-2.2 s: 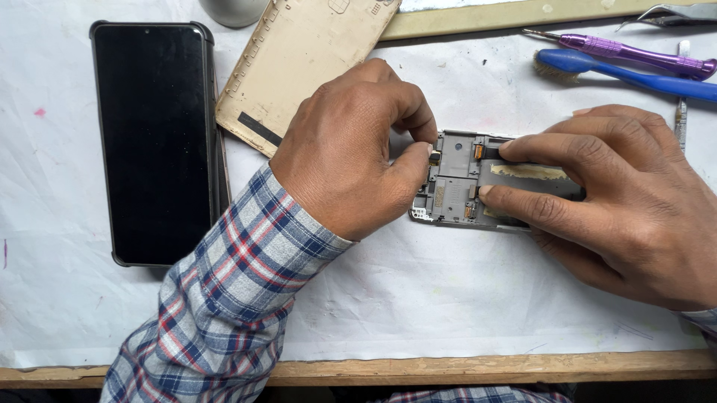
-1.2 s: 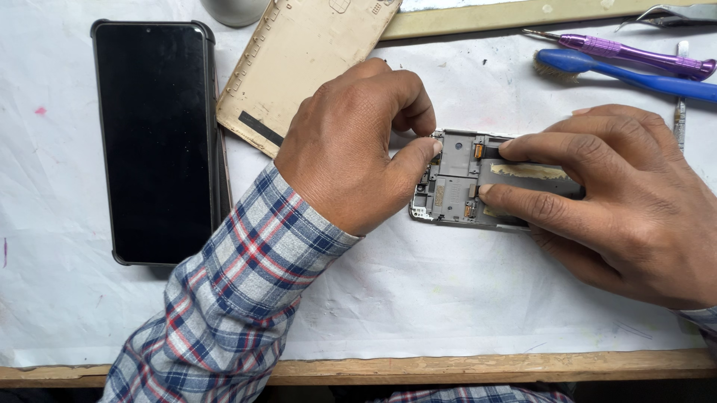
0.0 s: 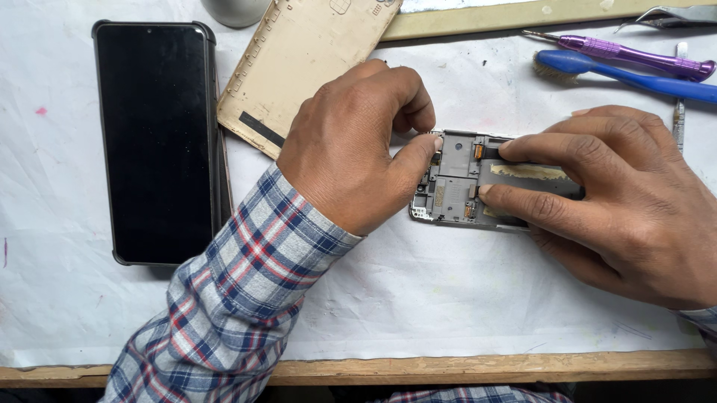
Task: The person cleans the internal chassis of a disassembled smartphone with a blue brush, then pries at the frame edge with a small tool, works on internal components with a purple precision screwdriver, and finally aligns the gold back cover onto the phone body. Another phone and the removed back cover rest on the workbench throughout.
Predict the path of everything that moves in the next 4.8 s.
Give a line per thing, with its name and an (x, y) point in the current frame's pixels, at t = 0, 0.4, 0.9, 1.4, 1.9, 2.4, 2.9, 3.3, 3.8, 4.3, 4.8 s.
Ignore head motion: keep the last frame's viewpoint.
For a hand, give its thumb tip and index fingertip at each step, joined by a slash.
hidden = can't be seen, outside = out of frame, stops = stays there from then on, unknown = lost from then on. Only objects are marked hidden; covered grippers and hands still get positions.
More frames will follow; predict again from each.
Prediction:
disassembled smartphone chassis: (502, 180) (502, 180) (502, 180) (502, 180) (502, 180) (502, 180) (502, 180) (502, 180) (502, 180) (502, 180) (543, 163)
left hand: (429, 138)/(416, 128) (428, 138)/(416, 128) (410, 164)/(420, 130) (413, 166)/(419, 129) (409, 165)/(418, 125) (398, 164)/(418, 125) (400, 164)/(420, 124) (398, 166)/(418, 122) (400, 163)/(418, 124) (401, 153)/(419, 122) (425, 108)/(433, 70)
right hand: (538, 234)/(492, 203) (539, 233)/(493, 203) (537, 231)/(493, 203) (537, 232)/(493, 201) (539, 231)/(492, 199) (538, 231)/(493, 200) (538, 232)/(493, 202) (540, 231)/(495, 199) (539, 229)/(496, 198) (520, 250)/(513, 143) (541, 225)/(593, 105)

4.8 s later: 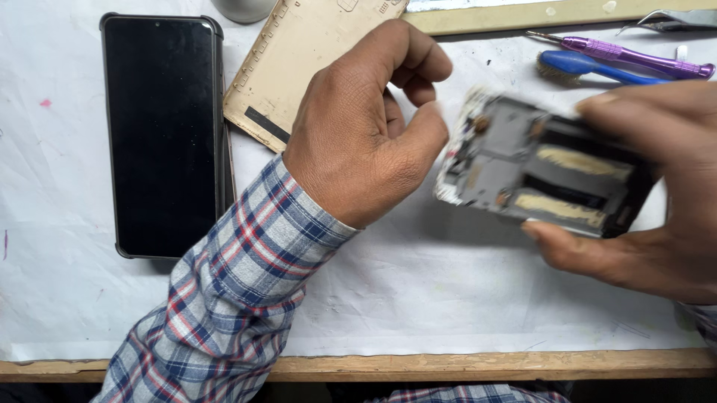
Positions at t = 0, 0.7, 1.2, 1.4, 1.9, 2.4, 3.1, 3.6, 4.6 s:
disassembled smartphone chassis: (543, 163) (605, 97) (607, 95) (583, 135) (515, 186) (477, 153) (506, 148) (623, 83) (578, 44)
left hand: (428, 107)/(437, 70) (507, 123)/(512, 108) (523, 119)/(491, 54) (582, 181)/(506, 66) (491, 134)/(509, 73) (429, 115)/(519, 97) (441, 112)/(528, 100) (490, 143)/(471, 12) (493, 130)/(487, 116)
right hand: (541, 226)/(594, 107) (580, 192)/(642, 85) (616, 166)/(610, 138) (601, 180)/(624, 152) (601, 325)/(599, 176) (595, 251)/(596, 177) (552, 237)/(521, 221) (566, 183)/(555, 170) (600, 120)/(587, 135)

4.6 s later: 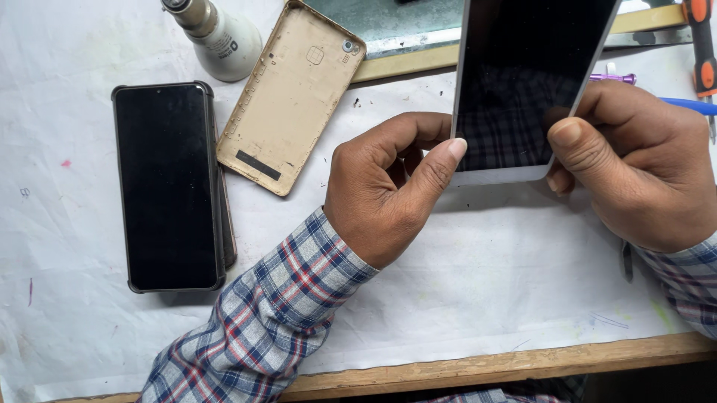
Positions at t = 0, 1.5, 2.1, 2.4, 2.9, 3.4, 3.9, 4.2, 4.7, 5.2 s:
disassembled smartphone chassis: (527, 67) (502, 73) (496, 75) (493, 79) (493, 79) (467, 101) (413, 101) (427, 99) (411, 95) (412, 98)
left hand: (459, 148)/(456, 137) (446, 154)/(447, 146) (439, 154)/(436, 145) (433, 156)/(432, 141) (434, 155)/(434, 128) (501, 190)/(437, 87) (378, 119)/(443, 92) (359, 87)/(452, 87) (349, 96)/(439, 83) (349, 102)/(443, 89)
right hand: (558, 130)/(552, 144) (544, 138)/(530, 149) (529, 137)/(520, 154) (522, 138)/(513, 153) (527, 142)/(521, 161) (496, 192)/(498, 158) (550, 162)/(523, 136) (572, 140)/(535, 135) (698, 45)/(672, 48) (649, 56)/(645, 46)

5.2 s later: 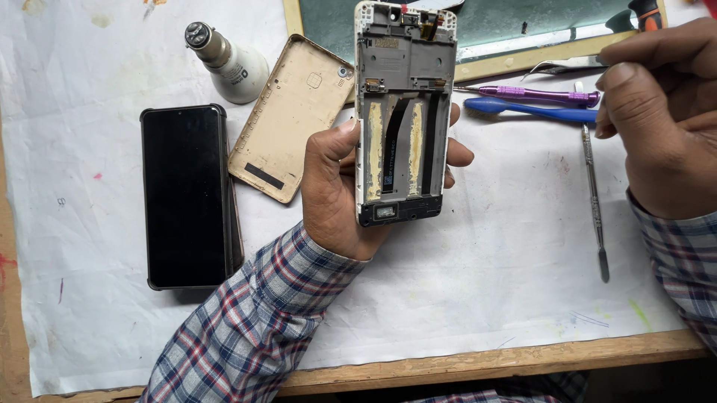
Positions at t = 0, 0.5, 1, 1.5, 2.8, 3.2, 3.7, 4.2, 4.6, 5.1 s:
disassembled smartphone chassis: (403, 115) (410, 117) (416, 119) (417, 120) (438, 127) (442, 133) (454, 142) (475, 153) (439, 135) (404, 116)
left hand: (346, 119)/(432, 106) (352, 120)/(439, 114) (353, 121)/(443, 121) (355, 123)/(442, 124) (381, 124)/(461, 113) (385, 127)/(457, 110) (392, 135)/(466, 132) (419, 155)/(494, 180) (436, 165)/(463, 131) (395, 133)/(417, 118)
right hand: (625, 73)/(622, 65) (605, 80)/(603, 75) (603, 77)/(595, 85) (595, 79)/(587, 90) (575, 99)/(568, 96) (531, 181)/(504, 144) (531, 205)/(483, 169) (513, 229)/(466, 196) (577, 158)/(566, 114) (561, 114)/(566, 80)

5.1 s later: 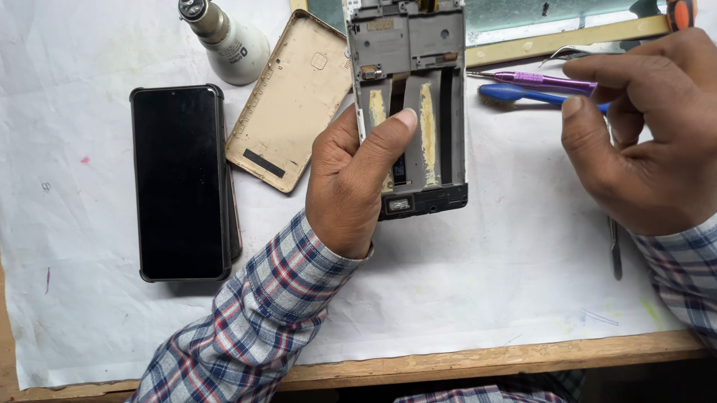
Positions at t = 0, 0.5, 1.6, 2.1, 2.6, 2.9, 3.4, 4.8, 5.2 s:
disassembled smartphone chassis: (412, 103) (415, 146) (478, 206) (475, 192) (463, 172) stops
purple precision screwdriver: (549, 81) (549, 81) (549, 81) (549, 81) (549, 81) (549, 81) (549, 81) (577, 30) (535, 67)
left hand: (403, 120)/(425, 105) (419, 130)/(411, 112) (444, 249)/(420, 158) (440, 237)/(410, 154) (428, 221)/(390, 138) (430, 222)/(386, 121) (429, 220)/(390, 110) (436, 219)/(404, 130) (439, 219)/(405, 130)
right hand: (574, 105)/(583, 69) (559, 106)/(578, 67) (455, 93)/(463, 81) (505, 61)/(513, 49) (690, 64)/(694, 68) (681, 71)/(705, 76) (666, 34)/(688, 37) (674, 69)/(635, 63) (640, 83)/(607, 68)

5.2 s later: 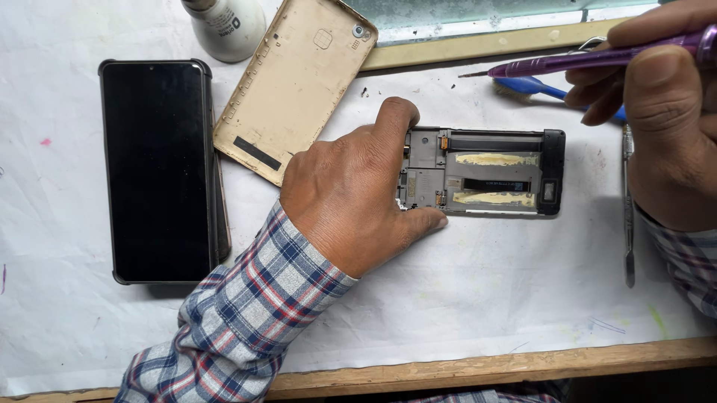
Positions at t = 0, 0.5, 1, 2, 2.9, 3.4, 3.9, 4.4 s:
disassembled smartphone chassis: (479, 171) (479, 171) (479, 171) (479, 171) (479, 171) (479, 171) (470, 171) (454, 168)
purple precision screwdriver: (594, 59) (583, 64) (587, 84) (593, 108) (594, 115) (598, 116) (654, 122) (635, 155)
left hand: (440, 217)/(408, 121) (440, 217)/(406, 119) (436, 137)/(424, 100) (450, 137)/(441, 127) (445, 141)/(441, 128) (439, 155)/(429, 107) (463, 214)/(463, 115) (444, 218)/(435, 116)
right hand: (662, 82)/(625, 65) (630, 74)/(612, 55) (672, 85)/(613, 65) (698, 116)/(632, 107) (700, 114)/(623, 118) (691, 112)/(623, 123) (699, 127)/(662, 127) (694, 165)/(670, 166)

